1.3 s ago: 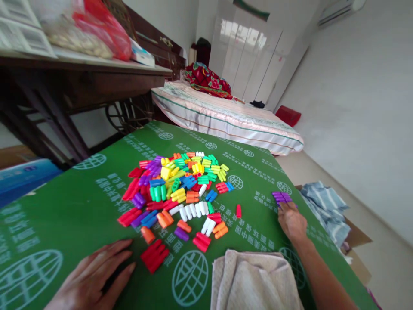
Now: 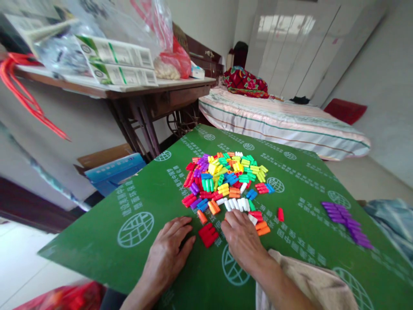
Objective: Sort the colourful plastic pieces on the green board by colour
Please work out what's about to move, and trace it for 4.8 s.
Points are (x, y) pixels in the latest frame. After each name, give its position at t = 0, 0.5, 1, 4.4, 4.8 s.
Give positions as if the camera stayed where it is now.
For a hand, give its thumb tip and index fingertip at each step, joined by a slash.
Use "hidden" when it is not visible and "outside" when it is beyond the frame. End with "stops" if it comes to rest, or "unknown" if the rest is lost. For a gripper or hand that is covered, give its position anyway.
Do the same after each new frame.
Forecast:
right hand: (229, 229)/(224, 232) (230, 230)/(224, 230) (235, 220)/(231, 225) (340, 223)/(344, 220) (304, 223)/(302, 222)

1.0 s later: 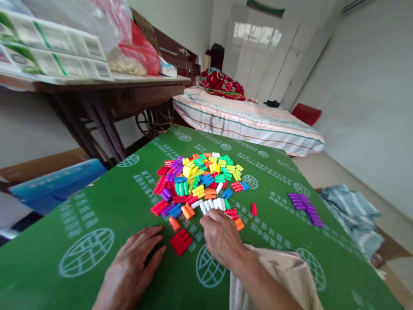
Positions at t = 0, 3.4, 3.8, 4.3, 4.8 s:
left hand: (166, 250)/(165, 239) (165, 248)/(166, 236) (166, 249)/(167, 242) (162, 245)/(164, 239) (165, 218)/(168, 218)
right hand: (210, 225)/(206, 231) (304, 213)/(307, 209) (274, 218)/(273, 216) (231, 241)/(224, 238) (231, 241)/(226, 237)

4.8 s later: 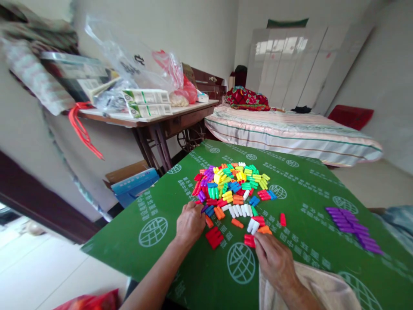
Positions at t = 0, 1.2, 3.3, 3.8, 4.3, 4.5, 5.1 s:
left hand: (202, 212)/(203, 213) (256, 235)/(256, 237) unknown
right hand: (258, 240)/(253, 236) (259, 232)/(258, 229) (326, 223)/(334, 223) (329, 226)/(338, 228) (333, 242)/(333, 241) (320, 249)/(319, 246) (292, 260)/(291, 253)

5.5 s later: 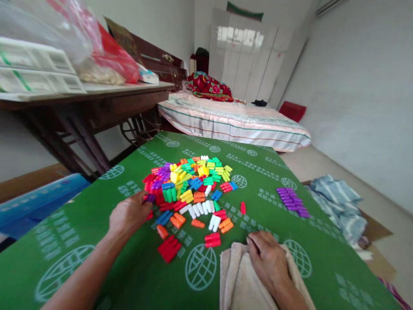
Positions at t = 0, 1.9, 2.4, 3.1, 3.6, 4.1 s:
purple plastic piece: (150, 198) (298, 209) (297, 209) hidden hidden hidden
right hand: (253, 240)/(249, 241) (293, 214)/(294, 215) (292, 213)/(294, 215) (231, 213)/(233, 223) (225, 225)/(225, 228) (225, 225)/(224, 226)

